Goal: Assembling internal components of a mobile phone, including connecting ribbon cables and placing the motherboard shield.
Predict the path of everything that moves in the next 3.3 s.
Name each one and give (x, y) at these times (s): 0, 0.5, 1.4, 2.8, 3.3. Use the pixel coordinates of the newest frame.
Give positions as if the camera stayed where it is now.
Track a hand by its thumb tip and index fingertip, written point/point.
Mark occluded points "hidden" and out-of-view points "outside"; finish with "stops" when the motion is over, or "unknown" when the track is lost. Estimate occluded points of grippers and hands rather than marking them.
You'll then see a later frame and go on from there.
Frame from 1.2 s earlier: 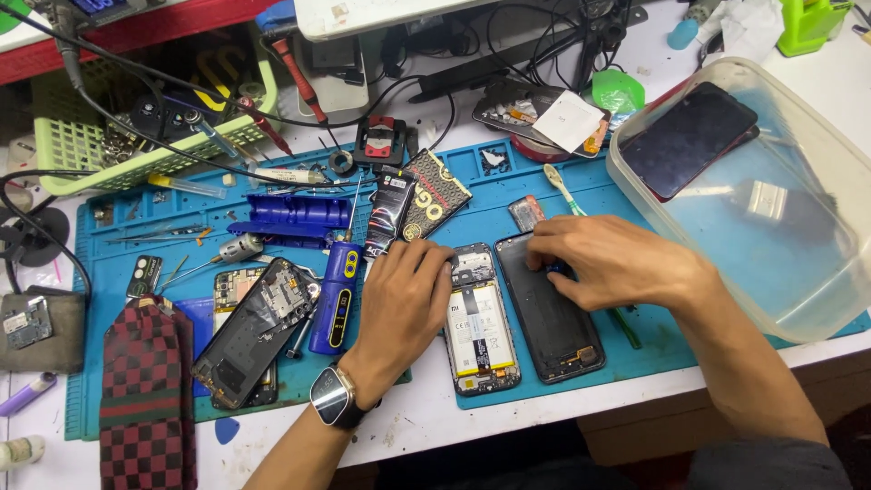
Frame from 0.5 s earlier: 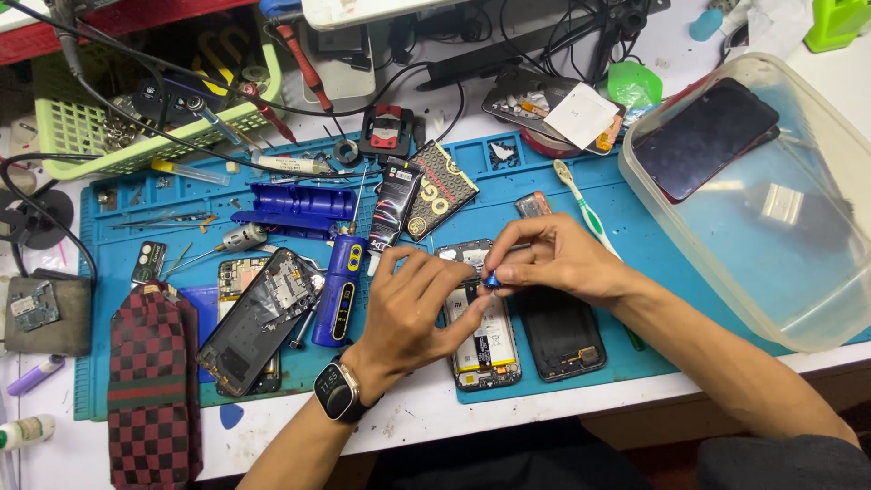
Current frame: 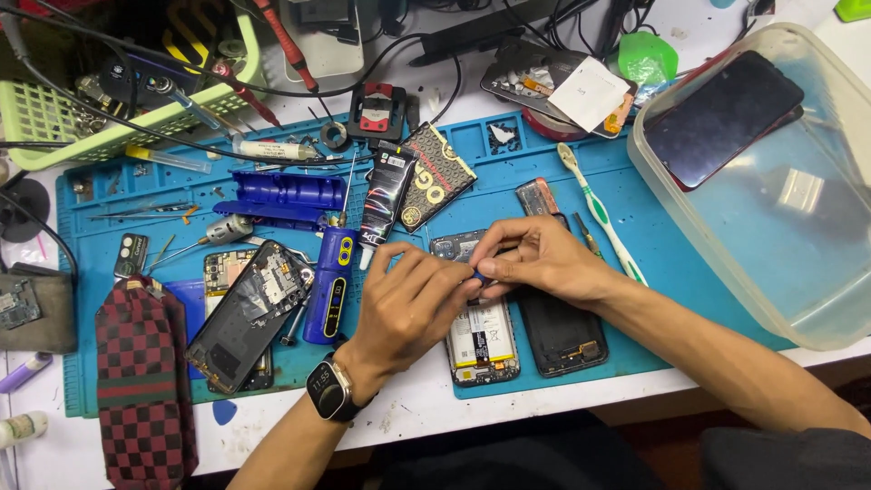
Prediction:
left hand: (473, 280)/(472, 273) (456, 264)/(471, 255) (466, 274)/(477, 271) stops

